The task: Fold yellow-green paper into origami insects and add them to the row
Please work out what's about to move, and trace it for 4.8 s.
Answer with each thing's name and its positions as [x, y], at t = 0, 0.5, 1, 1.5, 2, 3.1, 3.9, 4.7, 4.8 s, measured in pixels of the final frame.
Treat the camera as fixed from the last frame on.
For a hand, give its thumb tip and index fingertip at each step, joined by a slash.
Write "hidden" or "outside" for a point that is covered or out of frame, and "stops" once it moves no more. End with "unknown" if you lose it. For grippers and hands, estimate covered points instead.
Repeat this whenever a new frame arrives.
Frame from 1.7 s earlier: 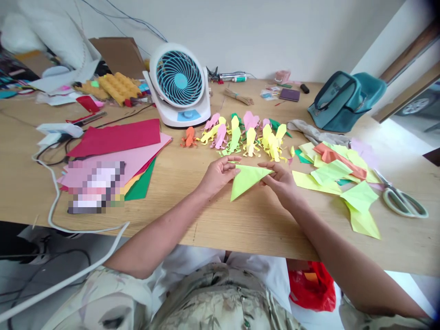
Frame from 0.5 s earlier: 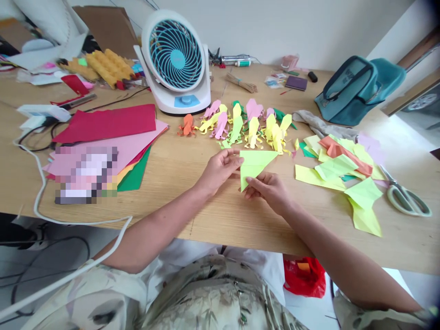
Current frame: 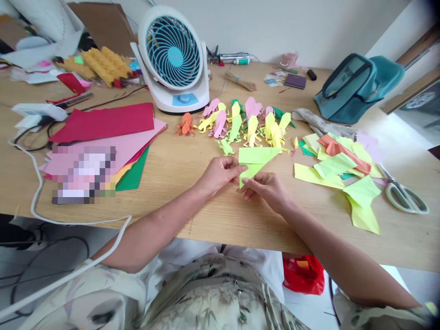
yellow-green folded paper triangle: [254, 162] [253, 162] [252, 160] [254, 157] [262, 168] [262, 166] [267, 168] stops
left hand: [252, 167]/[239, 172] [253, 170]/[240, 172] [251, 168]/[237, 172] [254, 173]/[239, 177] [251, 182]/[236, 184] [249, 180]/[235, 183] [257, 184]/[239, 185] [256, 178]/[248, 177] [254, 174]/[248, 169]
right hand: [242, 181]/[241, 189] [239, 182]/[243, 189] [238, 184]/[241, 192] [241, 181]/[244, 181] [252, 173]/[247, 164] [255, 179]/[248, 169] [252, 172]/[251, 168] [251, 173]/[250, 168] [249, 175]/[249, 168]

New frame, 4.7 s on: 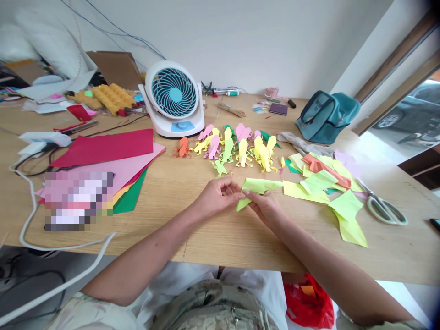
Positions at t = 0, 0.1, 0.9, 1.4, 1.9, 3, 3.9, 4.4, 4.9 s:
yellow-green folded paper triangle: [256, 187] [256, 188] [252, 190] [253, 190] [245, 183] [248, 188] [246, 188] [246, 187] [254, 185]
left hand: [247, 197]/[240, 195] [245, 193]/[240, 188] [245, 187]/[236, 189] [244, 185]/[235, 187] [234, 177]/[227, 178] [240, 184]/[237, 185] [234, 178]/[228, 180] [237, 183]/[234, 177] [243, 188]/[237, 184]
right hand: [243, 192]/[242, 187] [241, 194]/[241, 187] [237, 195]/[238, 191] [237, 193]/[238, 191] [262, 180]/[260, 169] [251, 190]/[247, 185] [257, 182]/[255, 185] [265, 180]/[254, 178] [243, 187]/[245, 187]

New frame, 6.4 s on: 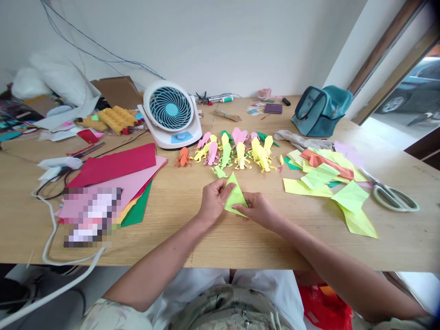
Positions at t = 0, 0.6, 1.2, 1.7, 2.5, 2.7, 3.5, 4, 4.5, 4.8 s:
yellow-green folded paper triangle: [235, 198] [236, 201] [236, 203] [235, 207] [235, 209] stops
left hand: [235, 184]/[226, 196] [241, 188]/[229, 197] [244, 200]/[241, 194] [242, 201]/[232, 199] [241, 198]/[227, 197] [240, 197]/[227, 193] unknown
right hand: [232, 208]/[237, 211] [235, 199]/[250, 206] [237, 202]/[247, 208] [236, 206]/[250, 211] [237, 208]/[252, 212] [237, 209]/[251, 212] [236, 211]/[250, 213] [237, 212]/[250, 215] [236, 208]/[251, 211] [235, 209]/[248, 213]

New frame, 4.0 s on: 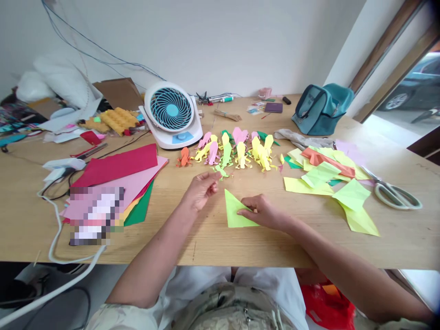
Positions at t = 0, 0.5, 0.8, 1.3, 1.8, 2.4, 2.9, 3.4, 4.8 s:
yellow-green folded paper triangle: [235, 212] [235, 209] [233, 209] [242, 199] [244, 206] [241, 206] [237, 204] [240, 214] [231, 208]
right hand: [238, 211]/[251, 214] [237, 207]/[252, 210] [236, 208]/[249, 212] [241, 196]/[246, 200] [246, 188]/[250, 194] [247, 186]/[249, 196] [248, 190]/[256, 203] [263, 178]/[267, 191] [239, 199]/[246, 206]

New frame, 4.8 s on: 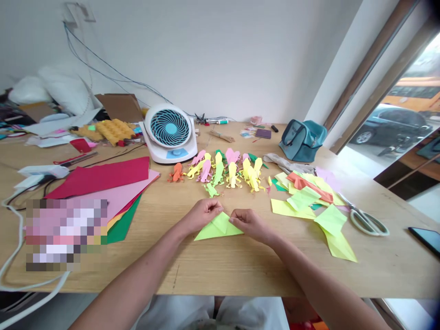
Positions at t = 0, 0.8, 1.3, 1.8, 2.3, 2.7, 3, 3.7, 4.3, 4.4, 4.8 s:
yellow-green folded paper triangle: [220, 228] [223, 228] [230, 219] [234, 222] [234, 225] [234, 222] [234, 223] [216, 217] [228, 227] [228, 226] [220, 234]
left hand: [226, 210]/[220, 216] [227, 208]/[224, 210] [226, 211]/[222, 217] [229, 208]/[227, 219] [225, 211]/[229, 221] [226, 211]/[230, 216] [227, 214]/[230, 216] [223, 209]/[224, 206] [222, 208]/[225, 203] [222, 209]/[224, 204] [215, 214]/[222, 216]
right hand: [228, 219]/[234, 227] [226, 221]/[237, 228] [230, 213]/[237, 223] [239, 207]/[242, 222] [241, 204]/[234, 203] [239, 210]/[234, 210] [236, 212]/[231, 211] [235, 211]/[235, 201] [228, 212]/[227, 206] [229, 212]/[227, 208] [231, 221]/[230, 221]

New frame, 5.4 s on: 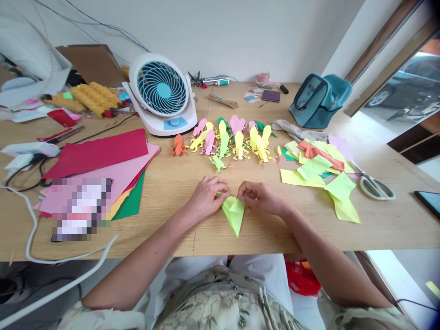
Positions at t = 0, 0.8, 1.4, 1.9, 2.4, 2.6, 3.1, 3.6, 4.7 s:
left hand: [228, 195]/[231, 196] [238, 216]/[236, 211] [237, 217]/[241, 206] [239, 218]/[237, 207] [239, 216]/[235, 209] [236, 210]/[234, 209] [234, 209]/[231, 207] [221, 204]/[219, 204] [213, 203]/[212, 206]
right hand: [239, 199]/[239, 199] [249, 207]/[243, 208] [248, 204]/[247, 208] [253, 205]/[251, 205] [253, 204]/[253, 205] [248, 206]/[249, 204] [243, 209]/[248, 208] [243, 205]/[251, 208] [239, 206]/[241, 210]

